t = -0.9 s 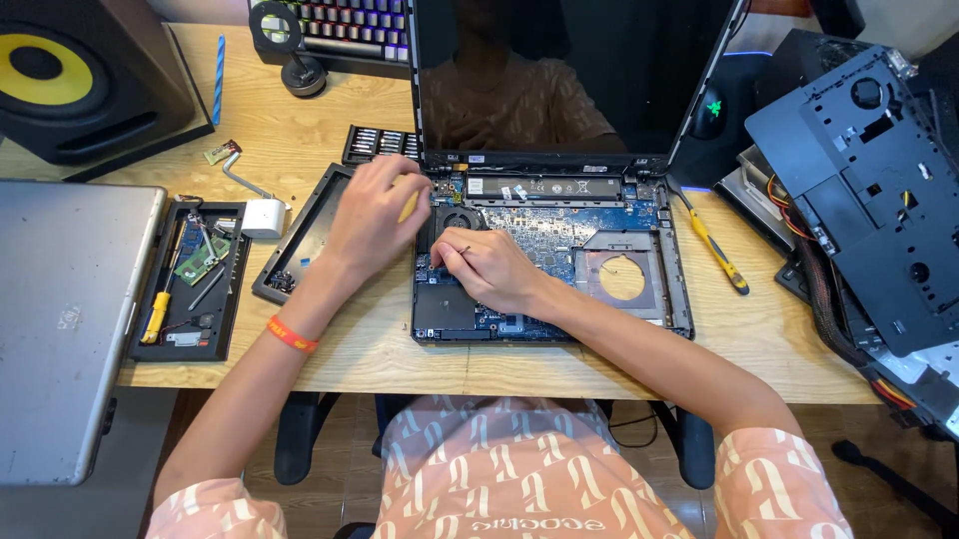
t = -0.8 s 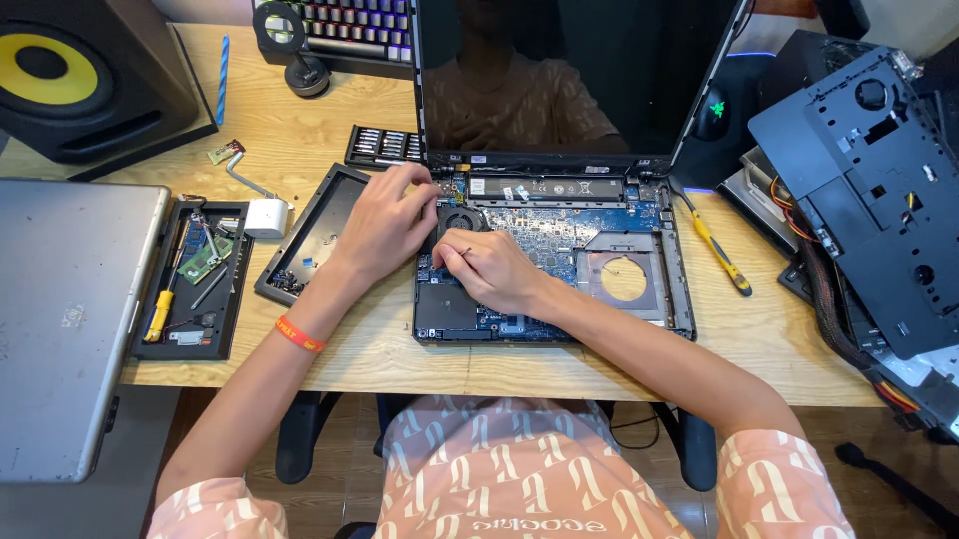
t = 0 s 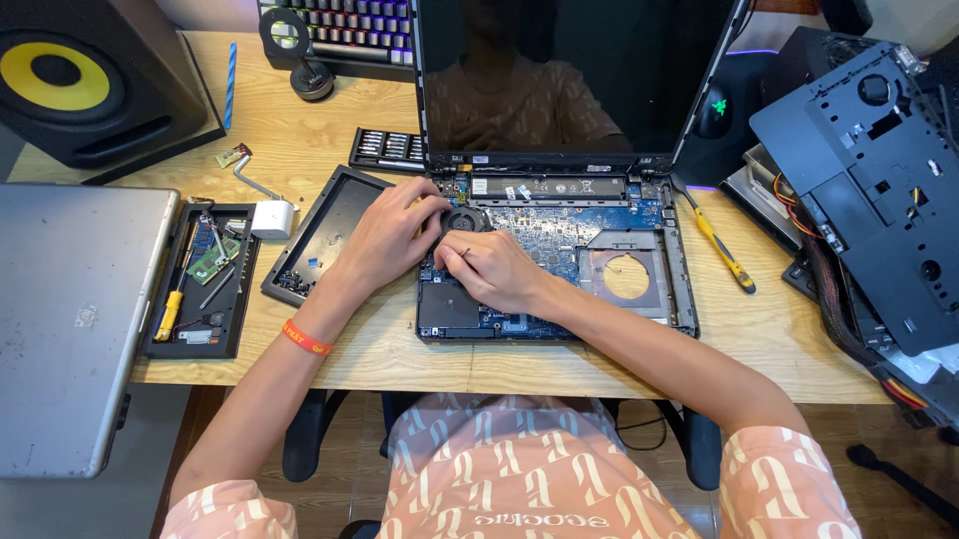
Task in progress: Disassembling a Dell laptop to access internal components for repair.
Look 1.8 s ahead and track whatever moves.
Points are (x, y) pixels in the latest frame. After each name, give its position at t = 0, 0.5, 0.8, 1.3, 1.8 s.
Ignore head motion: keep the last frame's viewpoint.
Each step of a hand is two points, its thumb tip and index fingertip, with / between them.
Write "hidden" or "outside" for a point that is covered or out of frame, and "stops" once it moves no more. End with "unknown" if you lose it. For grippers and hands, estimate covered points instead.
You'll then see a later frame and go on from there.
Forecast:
thin precision screwdriver: (457, 258) (464, 245) (459, 265) (450, 292) (442, 302)
right hand: (446, 252)/(448, 265) (449, 248)/(447, 268) (443, 273)/(434, 266) (455, 298)/(446, 299) (445, 314)/(436, 308)

